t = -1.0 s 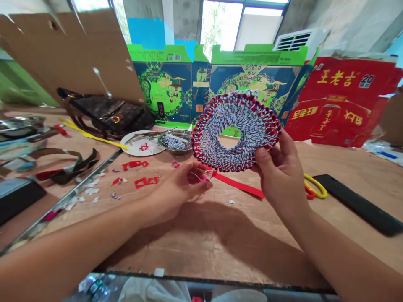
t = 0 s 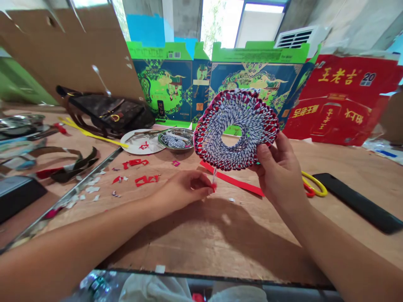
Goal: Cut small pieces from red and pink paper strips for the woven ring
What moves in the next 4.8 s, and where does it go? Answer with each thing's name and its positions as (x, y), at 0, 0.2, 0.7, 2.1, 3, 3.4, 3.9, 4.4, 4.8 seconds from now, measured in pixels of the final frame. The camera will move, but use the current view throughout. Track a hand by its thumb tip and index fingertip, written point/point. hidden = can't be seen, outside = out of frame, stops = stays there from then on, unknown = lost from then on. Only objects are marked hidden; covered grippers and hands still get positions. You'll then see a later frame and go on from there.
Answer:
blue-white woven ring with red rim and tassel: (236, 132) (239, 129) (238, 128) (235, 130) (233, 131) (231, 133) (229, 135) (219, 147) (214, 155)
left hand: (215, 191)/(214, 192) (209, 188)/(212, 189) (218, 201)/(216, 190) (218, 200)/(214, 193) (214, 196)/(214, 200) (215, 196)/(214, 202) (218, 203)/(215, 196) (197, 146)/(194, 128) (195, 154)/(189, 127)
right hand: (257, 144)/(265, 129) (260, 142)/(266, 130) (261, 142)/(267, 130) (260, 145)/(265, 131) (259, 148)/(264, 132) (256, 149)/(263, 132) (256, 151)/(263, 133) (241, 154)/(248, 132) (241, 153)/(239, 135)

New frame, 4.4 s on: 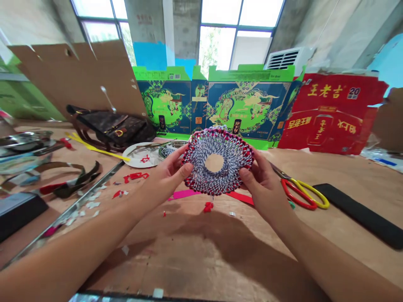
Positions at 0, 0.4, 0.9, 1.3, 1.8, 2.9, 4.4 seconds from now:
blue-white woven ring with red rim and tassel: (217, 161) (213, 169) (207, 174) (208, 176) (203, 186) (206, 181) (198, 190)
left hand: (196, 162)/(194, 143) (195, 169)/(188, 142) (191, 165)/(192, 148) (186, 154)/(184, 139) (195, 160)/(195, 158) (201, 189)/(183, 167) (211, 103)/(218, 102)
right hand: (238, 168)/(244, 146) (238, 166)/(236, 149) (231, 174)/(228, 155) (232, 178)/(230, 154) (229, 186)/(224, 162) (230, 185)/(225, 161) (227, 181)/(220, 169)

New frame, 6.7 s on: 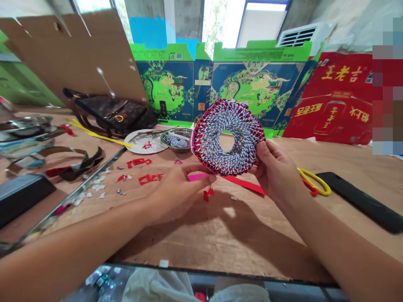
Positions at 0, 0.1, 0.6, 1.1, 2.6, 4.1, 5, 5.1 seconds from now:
blue-white woven ring with red rim and tassel: (228, 138) (227, 139) (226, 139) (224, 142) (229, 132) (211, 155) (211, 154) (209, 152)
left hand: (218, 176)/(216, 176) (217, 176)/(216, 173) (209, 177)/(211, 166) (201, 154)/(195, 138) (212, 173)/(207, 172) (194, 147)/(195, 145) stops
right hand: (257, 142)/(251, 141) (258, 142)/(252, 140) (257, 144)/(255, 136) (251, 146)/(252, 137) (255, 141)/(250, 143) (238, 159)/(233, 152) (240, 153)/(229, 149) (232, 159)/(227, 155)

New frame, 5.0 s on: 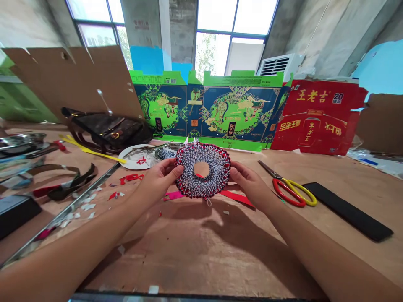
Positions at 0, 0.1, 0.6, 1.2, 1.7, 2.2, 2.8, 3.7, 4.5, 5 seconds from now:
blue-white woven ring with red rim and tassel: (202, 170) (201, 168) (208, 161) (210, 157) (211, 157) (207, 164) (204, 165) stops
left hand: (187, 166)/(186, 162) (186, 165)/(185, 161) (190, 172)/(189, 162) (192, 173)/(193, 164) (185, 164)/(187, 157) (181, 162)/(183, 159) (185, 168)/(175, 162) (181, 166)/(175, 164) (178, 158)/(177, 156) (180, 160)/(176, 159)
right hand: (228, 169)/(220, 165) (222, 174)/(218, 170) (226, 170)/(225, 170) (229, 169)/(226, 167) (229, 170)/(225, 165) (225, 175)/(220, 168) (223, 177)/(218, 170) (221, 179)/(217, 171) (224, 177)/(218, 172) (223, 176)/(217, 172)

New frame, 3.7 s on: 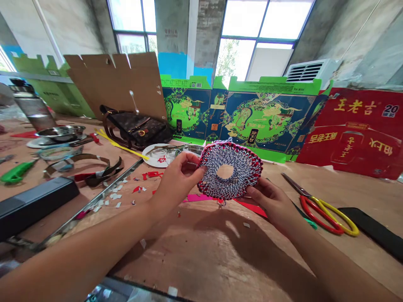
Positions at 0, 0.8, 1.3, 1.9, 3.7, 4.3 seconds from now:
blue-white woven ring with red rim and tassel: (229, 170) (230, 172) (230, 173) (225, 170) (245, 172) (246, 173)
left hand: (207, 168)/(201, 166) (207, 160)/(203, 158) (210, 163)/(203, 160) (205, 158)/(198, 155) unknown
right hand: (247, 187)/(242, 178) (250, 185)/(242, 179) (249, 184)/(241, 179) (247, 185)/(244, 179) (259, 177)/(257, 178) (257, 177)/(258, 170)

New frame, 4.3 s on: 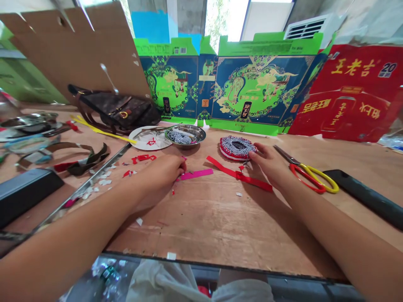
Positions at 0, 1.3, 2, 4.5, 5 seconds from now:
pink paper strip: (196, 174) (196, 174) (196, 172) (187, 148) (176, 139)
left hand: (181, 170)/(184, 173) (186, 170)/(184, 173) (187, 170)/(183, 170) (201, 151)/(198, 154) (193, 132)/(186, 135)
right hand: (247, 151)/(249, 144) (243, 167)/(238, 168) (243, 162)/(242, 161) unknown

